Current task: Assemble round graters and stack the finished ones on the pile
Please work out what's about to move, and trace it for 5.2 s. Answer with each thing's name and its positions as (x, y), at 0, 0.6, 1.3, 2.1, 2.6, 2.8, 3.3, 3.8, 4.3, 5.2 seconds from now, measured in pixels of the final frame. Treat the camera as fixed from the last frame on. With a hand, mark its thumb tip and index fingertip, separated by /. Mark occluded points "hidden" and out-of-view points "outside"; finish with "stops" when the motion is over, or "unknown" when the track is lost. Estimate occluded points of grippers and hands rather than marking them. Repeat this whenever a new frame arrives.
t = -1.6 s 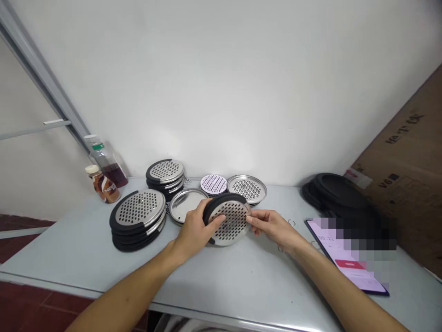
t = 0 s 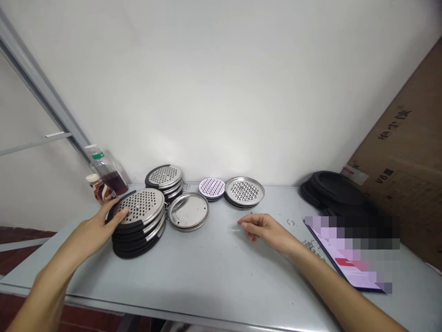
shallow round steel tray: (189, 209) (187, 208) (186, 208) (197, 202) (234, 239) (235, 249) (234, 253) stops
pale purple perforated disc: (211, 186) (211, 186) (211, 186) (211, 186) (211, 186) (211, 186) (211, 186) (214, 187) (212, 193) (230, 248)
right hand: (242, 224)/(239, 226) (235, 255)/(231, 222) (252, 284)/(234, 224) (243, 263)/(236, 225) (259, 270)/(249, 217) (264, 275)/(249, 221) unknown

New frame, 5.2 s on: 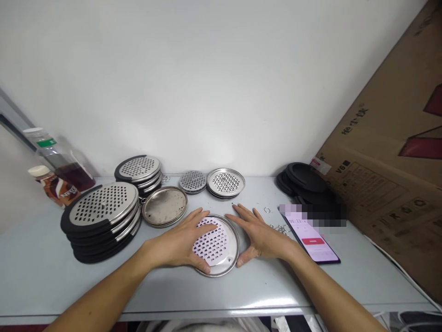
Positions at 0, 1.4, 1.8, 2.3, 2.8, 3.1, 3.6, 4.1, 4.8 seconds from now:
perforated steel grater lid: (226, 182) (226, 182) (226, 182) (226, 182) (226, 182) (226, 182) (226, 182) (226, 185) (229, 203)
left hand: (205, 275)/(217, 227) (195, 235)/(209, 226) (194, 224)/(202, 221) (193, 228)/(203, 225) (194, 227)/(204, 226) (198, 225)/(207, 221) (210, 264)/(215, 218) (207, 279)/(216, 221) (213, 247)/(201, 186)

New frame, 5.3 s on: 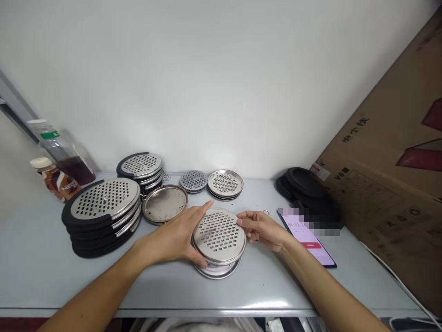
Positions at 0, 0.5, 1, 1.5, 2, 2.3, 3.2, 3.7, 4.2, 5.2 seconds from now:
perforated steel grater lid: (219, 235) (217, 244) (215, 245) (214, 245) (215, 241) (215, 241) (215, 241) (215, 241) (216, 240) (212, 230)
black round plastic grater base: (305, 183) (305, 183) (305, 183) (305, 183) (305, 183) (305, 183) (312, 175) (283, 237) (269, 255) (225, 234)
left hand: (206, 270)/(212, 203) (203, 282)/(217, 218) (200, 276)/(213, 222) (199, 274)/(211, 221) (200, 271)/(211, 216) (200, 270)/(209, 216) (196, 273)/(211, 220) (212, 285)/(221, 225) (207, 279)/(219, 224) (198, 262)/(209, 213)
right hand: (237, 221)/(236, 222) (233, 233)/(234, 234) (232, 261)/(223, 219) (235, 280)/(222, 218) (238, 276)/(223, 219) (236, 261)/(225, 218) (300, 170)/(302, 166) (327, 247)/(310, 242) (305, 252)/(284, 248) (239, 264)/(229, 206)

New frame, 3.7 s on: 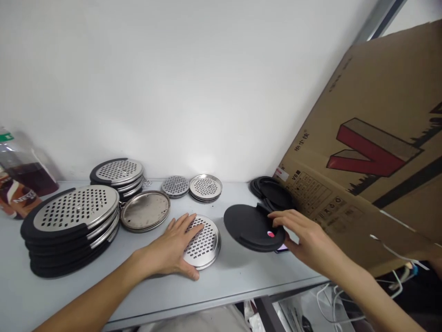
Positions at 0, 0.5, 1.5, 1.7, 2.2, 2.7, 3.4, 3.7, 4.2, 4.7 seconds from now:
perforated steel grater lid: (198, 241) (198, 240) (194, 231) (194, 231) (197, 232) (199, 232) (199, 233) (198, 234) (200, 214) hidden
black round plastic grater base: (254, 228) (244, 245) (207, 232) (204, 232) (203, 232) (203, 232) (203, 233) (202, 236) (202, 223) (195, 244)
left hand: (196, 281)/(203, 225) (191, 276)/(201, 225) (182, 262)/(191, 215) (178, 257)/(189, 212) (186, 260)/(195, 214) (189, 261)/(199, 215) (191, 262)/(200, 215) (188, 265)/(197, 216) (185, 218)/(188, 208) (191, 219)/(193, 213)
right hand: (284, 231)/(273, 229) (270, 238)/(255, 237) (220, 258)/(210, 207) (222, 257)/(211, 207) (220, 254)/(209, 207) (218, 255)/(209, 207) (217, 258)/(207, 209) (207, 274)/(198, 220) (218, 225)/(204, 218) (213, 225)/(209, 220)

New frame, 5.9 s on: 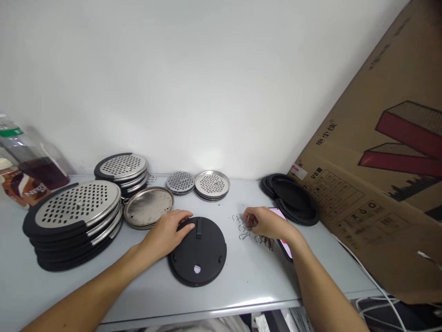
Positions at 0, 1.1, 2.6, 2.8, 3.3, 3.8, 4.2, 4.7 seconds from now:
small metal wire clip: (245, 224) (241, 210) (201, 218) (202, 219) (204, 217) (203, 218) (202, 219) (197, 223)
left hand: (192, 223)/(194, 217) (242, 231)/(243, 226) (197, 220)/(202, 215) (196, 221)/(200, 218) (200, 223)/(202, 215) (198, 222)/(202, 216) (198, 222)/(203, 219) (198, 225)/(199, 221)
right hand: (259, 230)/(247, 225) (241, 205)/(237, 202) (207, 221)/(202, 216) (206, 223)/(201, 220) (209, 216)/(207, 215) (208, 215)/(205, 214) (206, 222)/(201, 218) (201, 228)/(198, 225)

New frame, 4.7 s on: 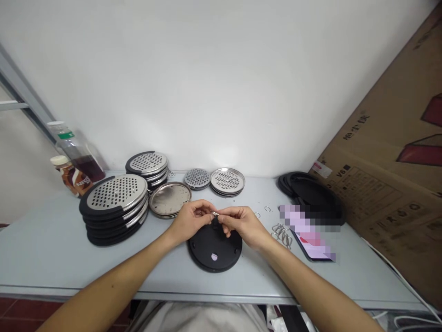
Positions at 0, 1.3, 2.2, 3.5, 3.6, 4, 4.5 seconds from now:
right hand: (219, 218)/(216, 217) (220, 218)/(217, 225) (221, 216)/(219, 225) (218, 222)/(218, 207) (219, 221)/(216, 210) stops

